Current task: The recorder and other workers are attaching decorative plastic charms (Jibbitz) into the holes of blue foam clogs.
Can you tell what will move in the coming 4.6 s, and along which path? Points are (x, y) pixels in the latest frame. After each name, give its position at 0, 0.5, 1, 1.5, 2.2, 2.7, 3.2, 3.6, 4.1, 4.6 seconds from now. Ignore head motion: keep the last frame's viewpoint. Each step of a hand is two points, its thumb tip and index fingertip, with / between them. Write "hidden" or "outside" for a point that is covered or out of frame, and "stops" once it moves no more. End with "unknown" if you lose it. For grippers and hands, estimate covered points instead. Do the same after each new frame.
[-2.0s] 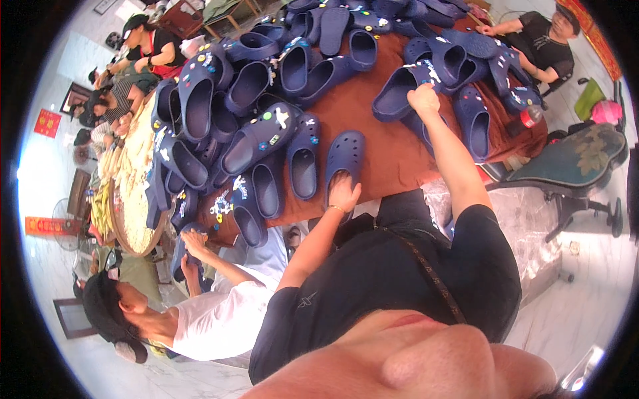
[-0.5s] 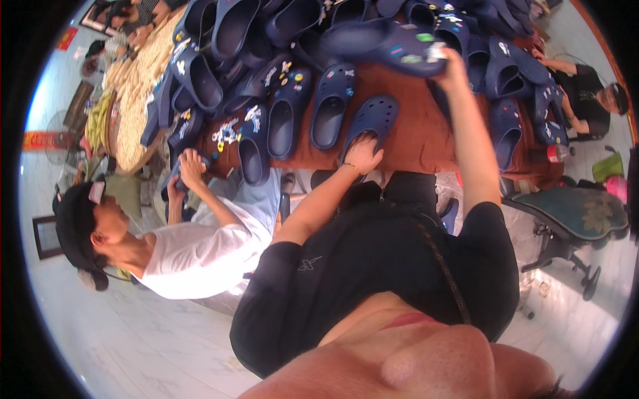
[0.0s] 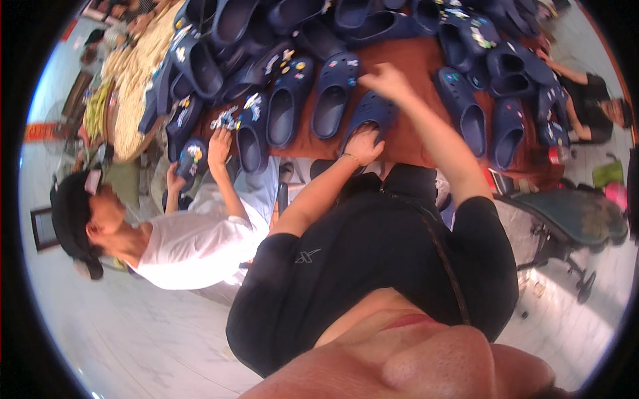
plain navy clog: (367, 122) (367, 120) (353, 111) (353, 107) (350, 106) (345, 115) (350, 105) (352, 106) (347, 115) (352, 106)
navy clog with small charms: (334, 95) (414, 66) (495, 89) (487, 89) stops
navy clog with blue and white charms: (352, 12) (352, 12) (352, 12) (356, 3) (508, 45) (508, 65) stops
navy foam clog: (297, 12) (297, 12) (297, 12) (297, 12) (297, 12) (296, 8) (352, 8) (480, 8) (437, 25) (437, 25)
navy clog with charms: (319, 40) (319, 40) (319, 40) (319, 40) (319, 40) (319, 40) (319, 40) (319, 40) (320, 41) (350, 42)
left hand: (383, 145)/(377, 131) (380, 144)/(374, 133) (369, 132)/(362, 121) (365, 132)/(358, 120) stops
right hand: (367, 81)/(382, 71) (441, 72)/(447, 57) (491, 84)/(505, 76) (352, 19)/(357, 30) (479, 46)/(469, 52) (300, 21)/(304, 34) (368, 33)/(358, 36) (466, 16)/(456, 21) (333, 70)/(339, 57) (383, 71)/(390, 61)

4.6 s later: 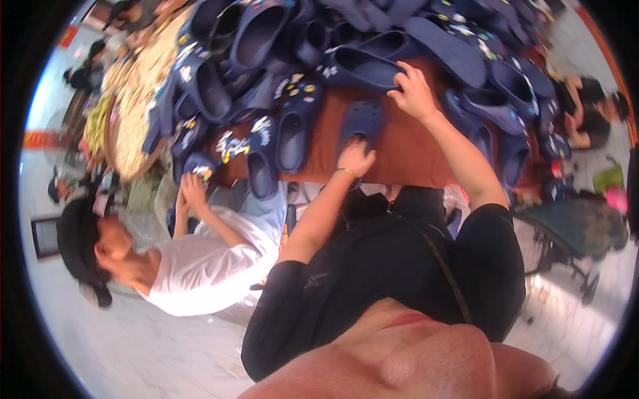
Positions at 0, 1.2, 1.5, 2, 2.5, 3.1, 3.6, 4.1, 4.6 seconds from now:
plain navy clog: (359, 130) (358, 114) (355, 133) (354, 130) (358, 132) (355, 132) (358, 126) (356, 132) (354, 135)
navy clog with colorful charms: (260, 35) (273, 38) (362, 53) (494, 46) hidden hidden hidden hidden hidden
navy clog with yellow charms: hidden hidden (288, 4) (288, 4) (292, 4) (333, 20) (550, 90) hidden hidden
navy foam clog: hidden hidden hidden (274, 47) (274, 47) (274, 47) (274, 47) (274, 47) (283, 38)
right hand: (391, 94)/(398, 84) (276, 70)/(282, 71) (372, 83)/(367, 76) (493, 51)/(499, 54) (324, 30)/(345, 19) (372, 39)/(367, 44) (542, 103)/(537, 98) (361, 51)/(362, 49) (300, 65)/(310, 52)

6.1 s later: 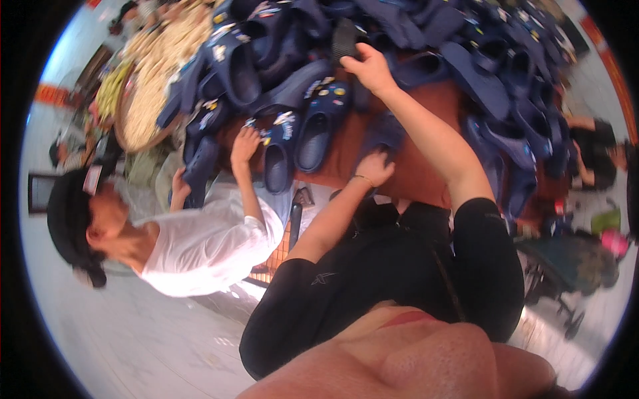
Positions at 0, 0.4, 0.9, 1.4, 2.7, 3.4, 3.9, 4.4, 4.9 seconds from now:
black clog: (345, 42) (474, 28) (433, 30) stops
navy foam clog: (369, 62) (369, 62) (369, 62) (388, 53) hidden hidden hidden hidden hidden
navy clog with round charms: (321, 125) (321, 125) (321, 125) (321, 125) (467, 41) (490, 33) stops
navy clog with charms: hidden hidden hidden hidden hidden (378, 9) (377, 4) (376, 4) (439, 2)
left hand: (395, 166)/(387, 154) (391, 166)/(384, 152) (390, 167)/(382, 155) (391, 167)/(384, 154) (393, 167)/(385, 154) (392, 173)/(384, 166) (393, 177)/(384, 171) (393, 176)/(384, 170) (388, 168)/(380, 155)
right hand: (347, 59)/(350, 54) (468, 44)/(468, 32) (375, 92)/(385, 81) (388, 92)/(397, 86) (488, 31)/(493, 25) (392, 44)/(402, 22) (386, 35)/(389, 12) (388, 37)/(391, 9) (445, 45)/(468, 14)

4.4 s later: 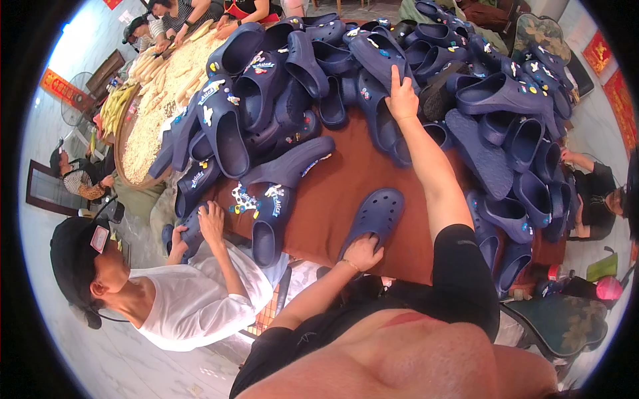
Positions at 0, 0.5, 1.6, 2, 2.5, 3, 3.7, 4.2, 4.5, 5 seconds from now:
plain navy clog: (373, 221) (371, 214) (368, 208) (370, 228) (375, 264) stops
navy clog with charms: (382, 60) (451, 70) hidden hidden hidden hidden hidden hidden hidden hidden
navy clog with small charms: (379, 115) (379, 115) (538, 193) (536, 162) stops
left hand: (383, 251)/(375, 243) (379, 242)/(373, 227) (377, 237)/(369, 222) (386, 255)/(373, 234) unknown
right hand: (392, 99)/(397, 67) (451, 122)/(482, 87) (507, 248)/(517, 239) (442, 264)/(437, 258) (436, 257)/(431, 253) stops

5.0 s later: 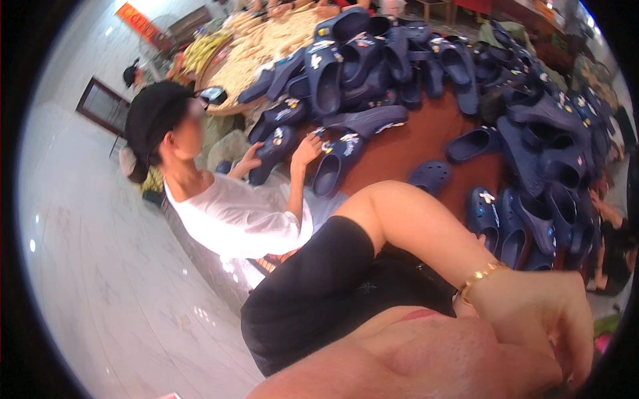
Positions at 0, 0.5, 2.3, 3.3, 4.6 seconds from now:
right hand: (469, 243)/(468, 236) (462, 235)/(461, 228) (471, 239)/(470, 235) (493, 217)/(499, 209) (486, 193)/(490, 186)

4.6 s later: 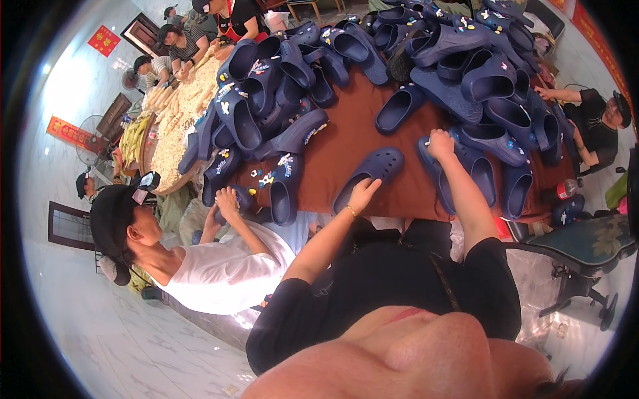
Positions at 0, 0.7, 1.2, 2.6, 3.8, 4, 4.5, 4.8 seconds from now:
navy clog with blue lettering charm: (437, 172) (436, 170) (436, 170) (442, 176) (427, 179) (430, 174) (427, 174) (423, 174)
white bunny charm: (428, 143) (427, 134) (393, 156) (396, 161) stops
left hand: (380, 182)/(374, 189) (381, 176)/(378, 177) (381, 180)/(375, 186) (383, 181)/(376, 188) (393, 192)/(387, 187) (431, 206)/(430, 180) (428, 211)/(429, 185) (428, 211)/(429, 185)
right hand: (434, 147)/(434, 139) (425, 139)/(430, 136) (398, 156)/(398, 152) (451, 165)/(458, 170) (441, 173)/(447, 179) (444, 170)/(448, 178) (443, 169)/(446, 176) (440, 164)/(449, 176)

